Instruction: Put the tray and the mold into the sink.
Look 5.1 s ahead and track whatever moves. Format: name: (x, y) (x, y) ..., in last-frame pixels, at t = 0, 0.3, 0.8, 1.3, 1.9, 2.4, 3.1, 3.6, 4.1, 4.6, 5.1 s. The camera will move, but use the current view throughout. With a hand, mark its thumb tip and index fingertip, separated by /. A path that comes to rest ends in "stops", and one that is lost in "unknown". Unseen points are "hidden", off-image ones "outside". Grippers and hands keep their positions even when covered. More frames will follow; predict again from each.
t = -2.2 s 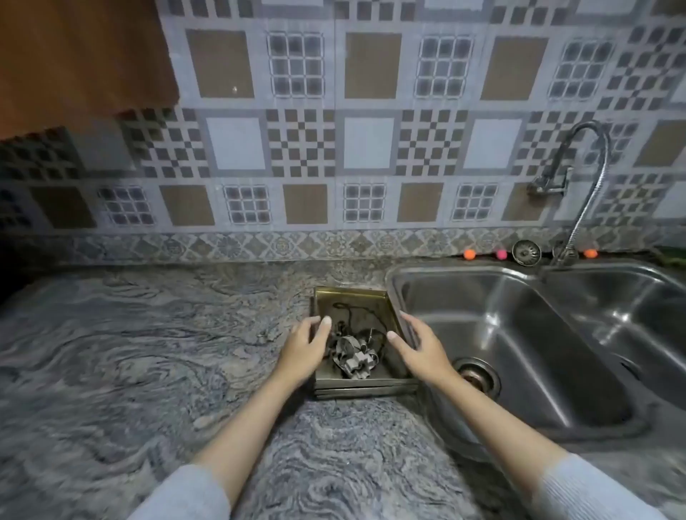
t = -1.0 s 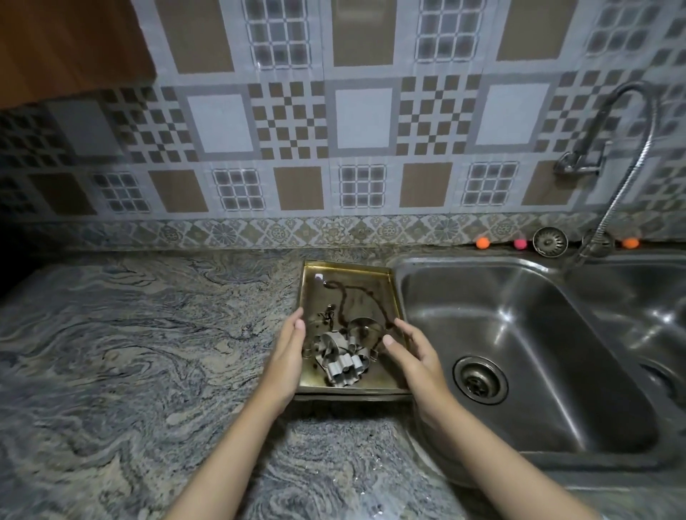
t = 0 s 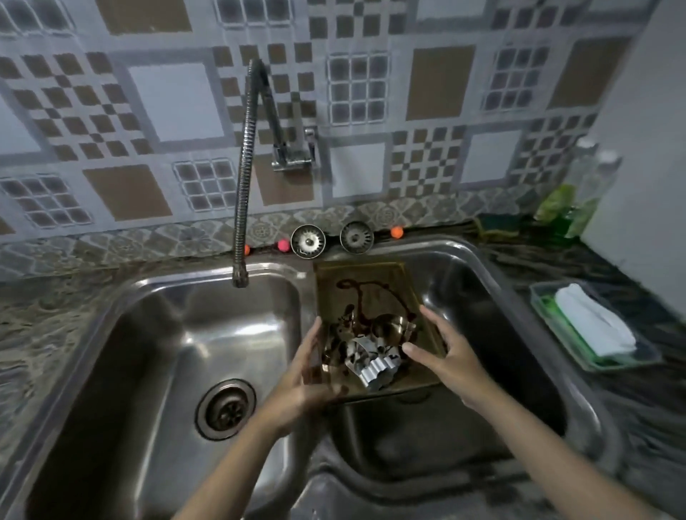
gold rectangular baking tray: (375, 327) (410, 333) (412, 350) stops
bunch of metal cookie molds: (372, 355) (412, 357) (414, 371) (413, 379) (415, 374) (416, 374) (421, 381) (425, 382) (439, 438) (427, 442) (427, 442)
left hand: (340, 401)/(327, 322) (387, 390)/(373, 326) (394, 397)/(375, 339) (408, 403)/(373, 342) (411, 389)/(391, 342) (394, 382)/(393, 341) (408, 398)/(403, 360) (415, 391)/(412, 360) (417, 452)/(421, 419) (399, 412)/(400, 403) (406, 382)/(393, 369)
right hand: (400, 348)/(416, 306) (439, 357)/(446, 321) (434, 358)/(443, 340) (426, 363)/(440, 341) (421, 400)/(428, 345) (427, 392)/(427, 357) (434, 399)/(428, 360) (433, 398)/(424, 365) (453, 451)/(441, 412) (456, 411)/(453, 397) (441, 372)/(440, 357)

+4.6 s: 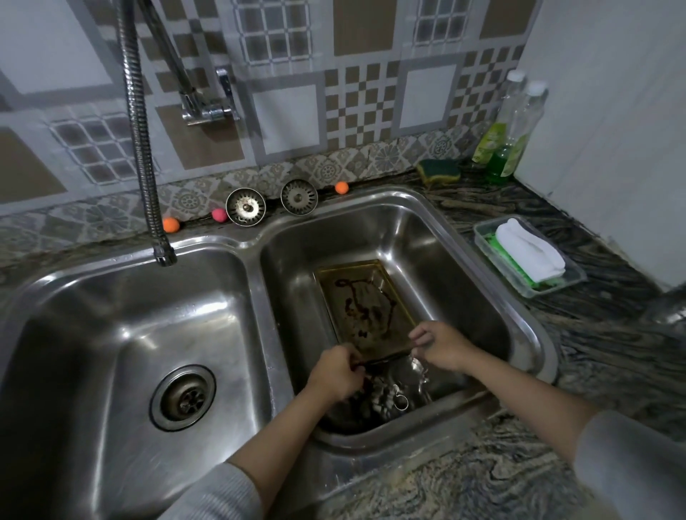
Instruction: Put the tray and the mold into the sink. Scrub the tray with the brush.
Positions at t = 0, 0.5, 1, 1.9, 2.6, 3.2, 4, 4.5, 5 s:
gold rectangular baking tray: (364, 310) (365, 307) (372, 295) (379, 294) (399, 289) (400, 293) (405, 285) (388, 278) (379, 265)
white scrub brush with green bristles: (527, 253) (527, 253) (527, 253) (520, 246) (404, 232) (398, 237) (378, 260) (408, 240) (386, 259)
left hand: (361, 366)/(361, 357) (365, 337)/(352, 326) (352, 320)/(347, 306) (350, 310)/(352, 287) (358, 297)/(360, 273) (357, 298)/(361, 277) (360, 296)/(361, 275) (347, 289)/(347, 267) (353, 283)/(350, 260)
right hand: (414, 354)/(411, 342) (397, 321)/(396, 307) (414, 293)/(412, 283) (512, 253)/(513, 218) (398, 237)/(401, 199) (392, 239)/(390, 209) (381, 274)/(366, 238) (401, 244)/(402, 210) (378, 263)/(381, 225)

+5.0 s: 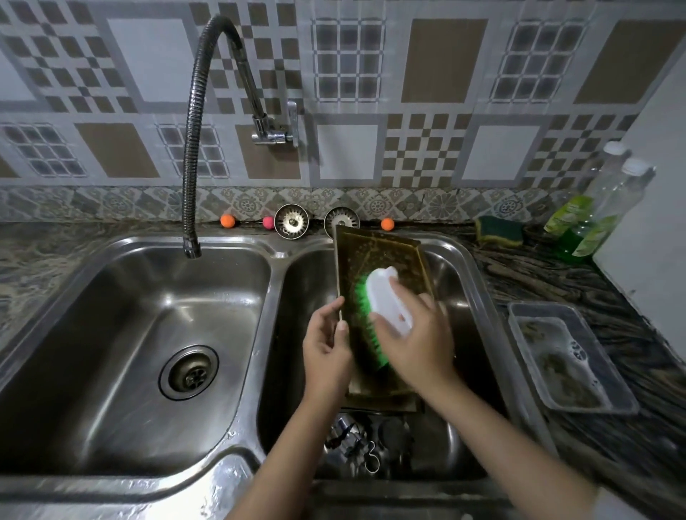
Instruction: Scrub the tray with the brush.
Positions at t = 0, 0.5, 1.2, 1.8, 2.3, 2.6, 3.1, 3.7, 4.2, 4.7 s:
gold rectangular baking tray: (386, 313) (376, 299) (377, 306) (382, 311) (395, 328) (402, 329) (398, 324) (402, 317) (357, 289) (389, 287)
white scrub brush with green bristles: (383, 311) (382, 328) (374, 331) (421, 288) (430, 288) (420, 272) (387, 266) (420, 266) (457, 292) (464, 288)
left hand: (344, 324)/(347, 300) (335, 321)/(334, 298) (326, 321)/(329, 300) (332, 315)/(340, 301) (348, 329)/(358, 316) (351, 332)/(363, 318) (346, 331)/(357, 318) (351, 321)/(361, 310) (298, 309)/(301, 295) (323, 308)/(328, 292)
right hand: (374, 312)/(391, 275) (375, 338)/(388, 298) (367, 342)/(380, 301) (410, 285)/(434, 258) (420, 274)/(445, 256) (410, 257)/(435, 243) (375, 256)/(397, 237) (405, 256)/(431, 237) (461, 282)/(459, 253) (439, 301)/(435, 276)

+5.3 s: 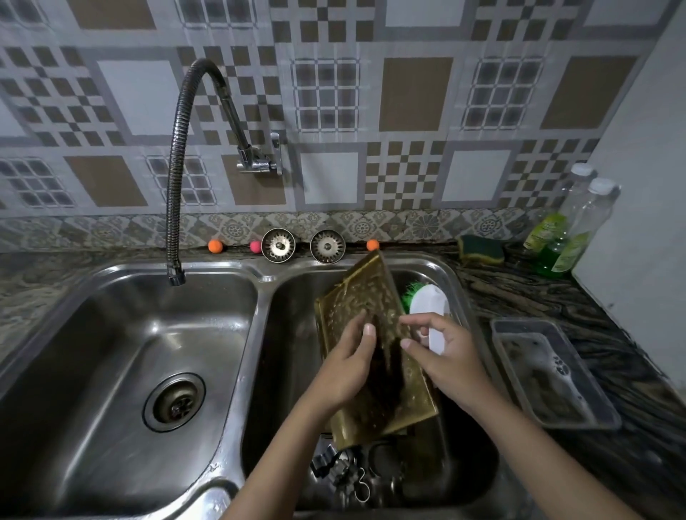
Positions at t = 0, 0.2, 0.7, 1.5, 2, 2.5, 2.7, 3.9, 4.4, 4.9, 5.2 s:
gold rectangular baking tray: (375, 348) (378, 349) (394, 380) (401, 383) (391, 380) (377, 364) (376, 348) (385, 360) (351, 350) (372, 387) (373, 372)
white scrub brush with green bristles: (428, 314) (404, 323) (414, 313) (408, 286) (375, 316) (414, 315) (353, 350) (415, 301) (396, 347) (438, 359) (446, 350)
left hand: (372, 323)/(368, 306) (374, 319)/(371, 298) (359, 356)/(349, 314) (368, 372)/(353, 324) (361, 367)/(343, 319) (346, 344)/(335, 305) (349, 342)/(333, 302) (352, 350)/(339, 309) (351, 349)/(347, 304) (352, 354)/(360, 335) (319, 386)/(327, 362)
right hand: (401, 342)/(398, 321) (380, 353)/(389, 331) (410, 325)/(416, 293) (397, 276)/(414, 249) (369, 318)/(378, 285) (403, 306)/(423, 285) (342, 349)/(359, 314) (405, 292)/(426, 272) (356, 385)/(368, 327) (410, 387)/(409, 358) (423, 380)/(420, 350)

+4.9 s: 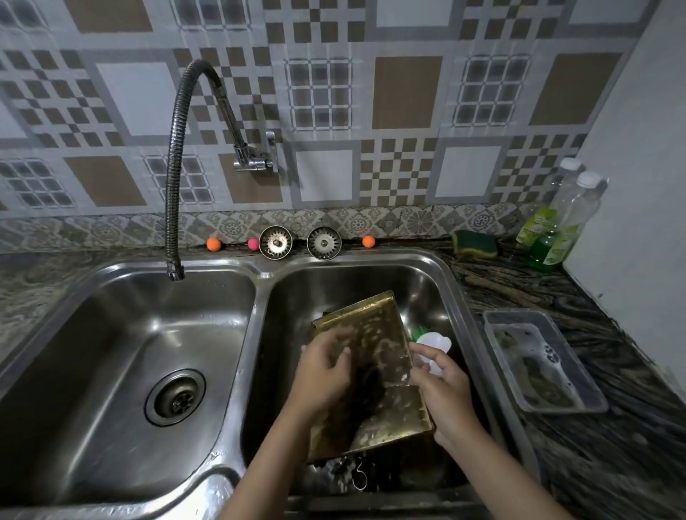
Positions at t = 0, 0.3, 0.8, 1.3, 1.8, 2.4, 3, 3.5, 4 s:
gold rectangular baking tray: (368, 377) (369, 363) (238, 352) (184, 376) (193, 383) stops
gold rectangular baking tray: hidden hidden (363, 371) (363, 371) (363, 371) (358, 370) (370, 343) (377, 361) (363, 351)
white scrub brush with green bristles: (431, 348) (438, 339) (371, 341) (321, 377) (373, 364) (532, 356) (516, 328) (387, 302) (316, 337)
left hand: (348, 345)/(355, 327) (316, 376)/(323, 354) (171, 369)/(183, 349) (136, 370)/(149, 358) (248, 319)/(249, 310) (325, 379)/(331, 376) (329, 351)/(336, 328) (313, 360)/(324, 342) (291, 355)/(297, 339)
right hand: (404, 375)/(404, 348) (417, 368)/(413, 339) (355, 350)/(368, 306) (305, 382)/(335, 324) (359, 369)/(388, 316) (514, 360)/(534, 310) (496, 329)/(530, 276) (370, 303)/(403, 258) (305, 349)/(321, 287)

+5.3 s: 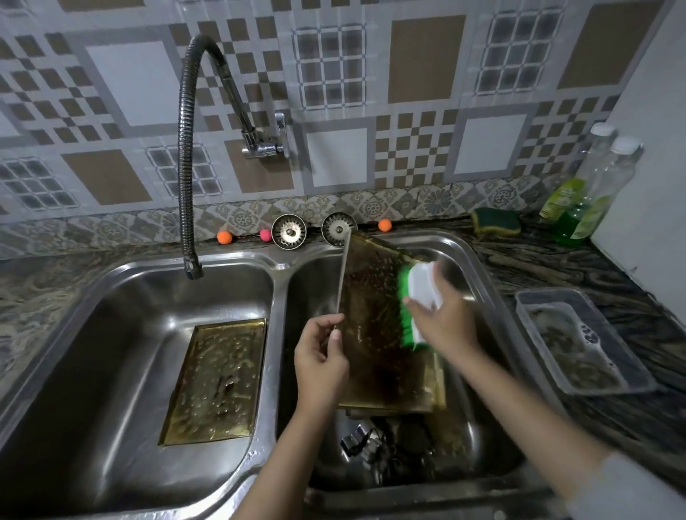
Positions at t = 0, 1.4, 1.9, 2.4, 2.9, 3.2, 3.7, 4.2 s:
gold rectangular baking tray: (386, 327) (372, 311) (377, 302) (359, 310) (357, 306) (387, 322) (397, 351) (408, 374)
white scrub brush with green bristles: (419, 303) (392, 317) (362, 347) (389, 349) (456, 314) (451, 326) (425, 337) (408, 298)
left hand: (335, 332)/(345, 319) (339, 334)/(340, 321) (333, 329)/(336, 315) (314, 324)/(320, 312) (297, 329)/(300, 315) (325, 333)/(331, 323) (404, 323)/(390, 290) (375, 351)/(367, 312)
right hand: (404, 297)/(436, 261) (383, 312)/(409, 272) (352, 355)/(376, 304) (379, 354)/(399, 303) (429, 335)/(433, 296) (426, 343)/(429, 300) (404, 359)/(402, 326) (393, 303)/(422, 251)

